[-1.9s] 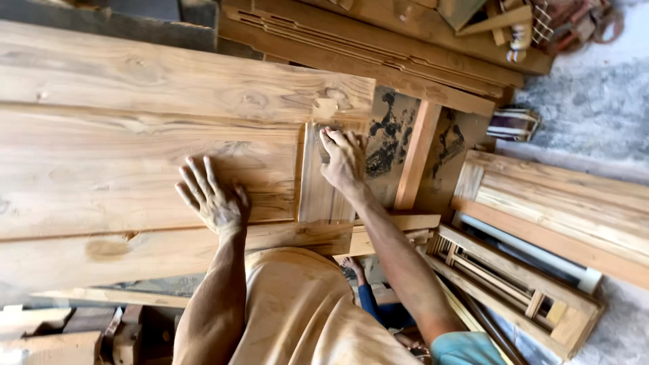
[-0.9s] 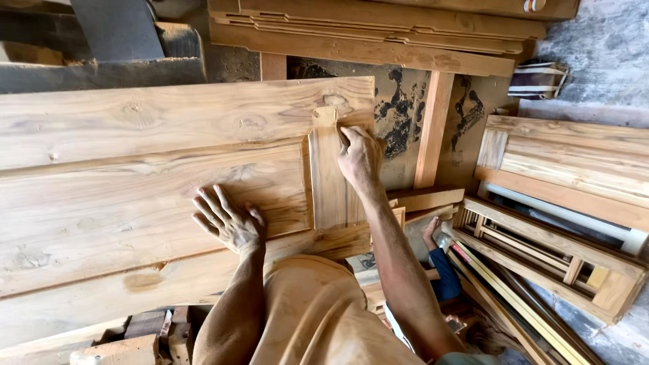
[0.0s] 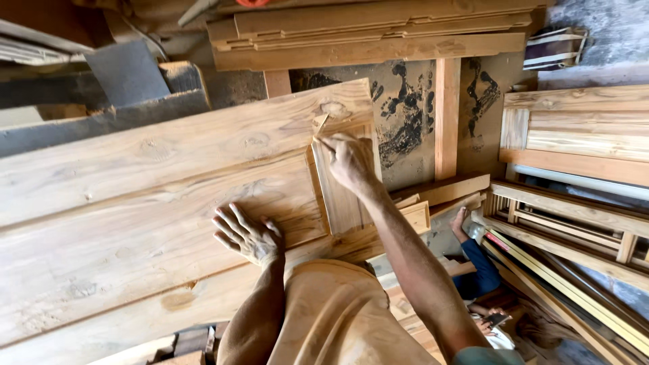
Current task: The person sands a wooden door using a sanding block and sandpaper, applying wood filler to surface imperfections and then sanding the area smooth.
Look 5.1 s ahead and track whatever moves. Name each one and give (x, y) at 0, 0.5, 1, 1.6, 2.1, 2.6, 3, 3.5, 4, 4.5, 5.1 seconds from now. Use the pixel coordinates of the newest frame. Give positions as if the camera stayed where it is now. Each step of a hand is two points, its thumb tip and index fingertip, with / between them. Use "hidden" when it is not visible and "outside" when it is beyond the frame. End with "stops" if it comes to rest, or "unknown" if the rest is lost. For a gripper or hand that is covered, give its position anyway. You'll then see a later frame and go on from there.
flat metal putty scraper: (320, 132) (314, 141) (407, 252) outside outside (339, 359) (323, 303) (349, 260) (340, 250) (349, 253) (346, 249)
left hand: (264, 214)/(229, 204) (269, 212)/(238, 204) (303, 223)/(277, 204) (302, 287)/(306, 260) (280, 332)/(278, 300) (270, 331)/(284, 320) (305, 291)/(309, 283) (346, 233)/(348, 227) (360, 224)/(358, 222) stops
right hand: (328, 142)/(324, 138) (314, 148)/(313, 151) (429, 256)/(412, 238) outside outside outside/(341, 355) (326, 307)/(324, 301) (345, 266)/(352, 260) (337, 252)/(346, 247) (348, 256)/(350, 251) (344, 253)/(346, 246)

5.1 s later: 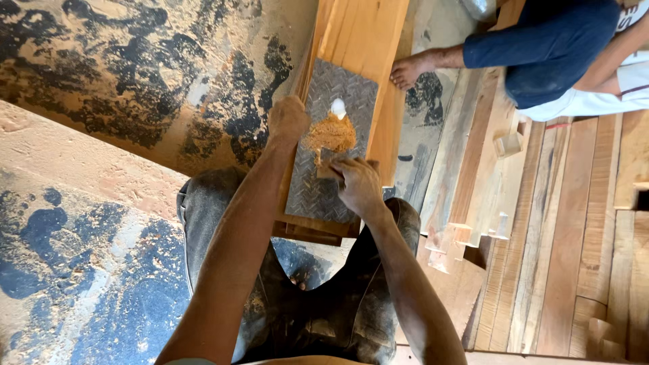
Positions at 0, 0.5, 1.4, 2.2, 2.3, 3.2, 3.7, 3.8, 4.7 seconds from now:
flat metal putty scraper: (336, 168) (337, 180) (330, 155) (333, 198) (336, 194) (341, 173) (321, 153) (324, 157) (333, 163)
right hand: (341, 179)/(330, 164) (345, 184)/(339, 162) (327, 152)/(329, 143) (334, 220)/(330, 188) (347, 211)/(334, 190) (346, 177)/(331, 166) (326, 171)/(319, 155) (327, 174)/(319, 160) (339, 174)/(333, 154)

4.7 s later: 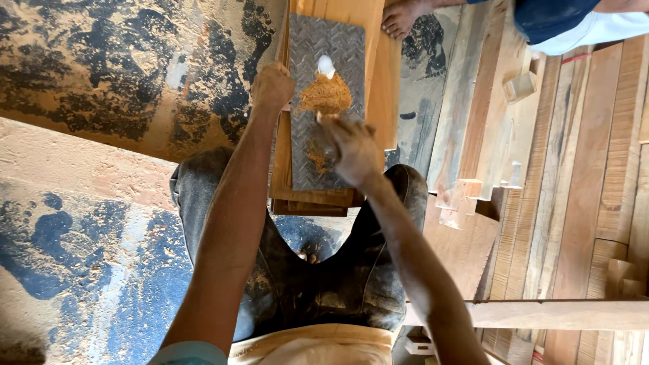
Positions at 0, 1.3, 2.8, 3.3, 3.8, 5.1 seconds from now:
flat metal putty scraper: (328, 132) (343, 162) (338, 172) (306, 152) (324, 144) (325, 152)
right hand: (335, 142)/(325, 122) (354, 171)/(346, 162) (353, 180)/(332, 167) (316, 164)/(304, 163) (342, 156)/(330, 153) (332, 149)/(320, 141)

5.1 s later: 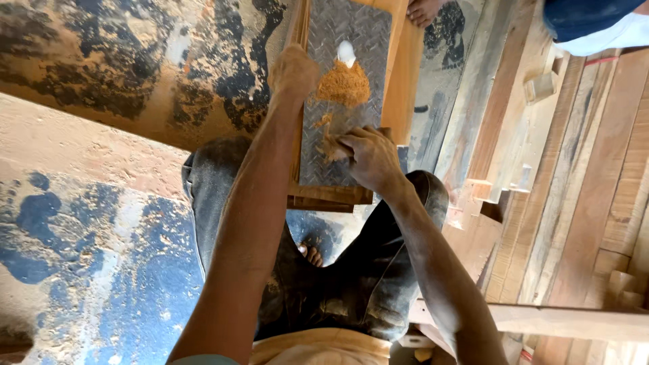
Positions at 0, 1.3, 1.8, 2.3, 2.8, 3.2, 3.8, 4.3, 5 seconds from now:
flat metal putty scraper: (340, 149) (336, 160) (341, 167) (354, 118) (360, 121) (348, 159) (335, 130) (348, 138) (353, 146)
right hand: (348, 146)/(336, 137) (350, 162)/(333, 152) (349, 181)/(339, 159) (354, 120)/(351, 112) (363, 127)/(352, 113) (355, 160)/(345, 153) (340, 145)/(331, 125) (345, 143)/(343, 131) (355, 147)/(350, 135)

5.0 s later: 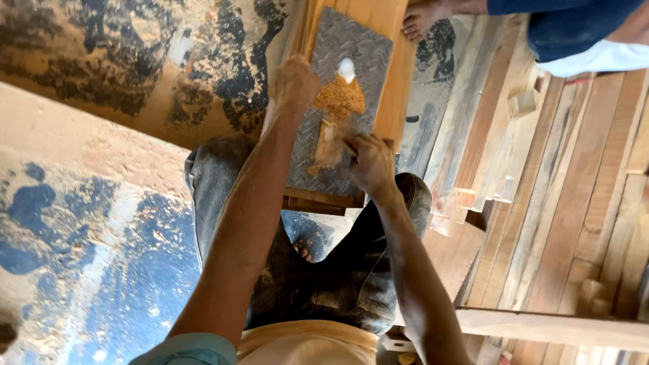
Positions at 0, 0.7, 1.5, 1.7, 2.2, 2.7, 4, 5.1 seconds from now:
flat metal putty scraper: (348, 149) (325, 119) (345, 130) (331, 168) (341, 146) (344, 126) (332, 148) (394, 161)
left hand: (306, 75)/(303, 67) (303, 74)/(303, 67) (308, 78)/(308, 72) (308, 77)/(308, 72) (306, 80)/(304, 67) (307, 78)/(306, 68) (308, 74)/(307, 68) (297, 84)/(292, 76)
right hand: (350, 150)/(345, 138) (338, 126)/(321, 114) (346, 137)/(338, 120) (330, 183)/(328, 158) (348, 147)/(341, 138) (340, 143)/(334, 123) (338, 153)/(329, 135) (399, 157)/(389, 150)

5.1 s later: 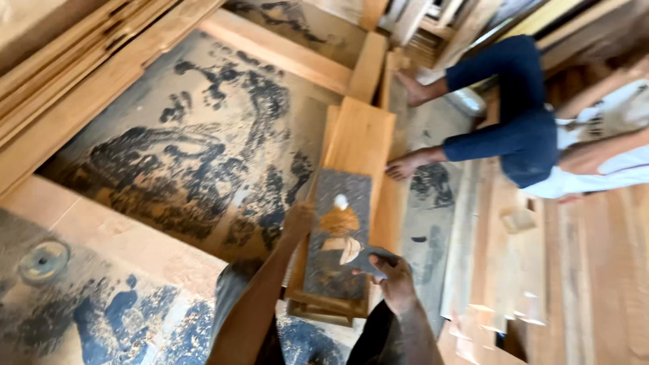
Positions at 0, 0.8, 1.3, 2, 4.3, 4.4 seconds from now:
left hand: (312, 210)/(309, 205) outside outside unknown

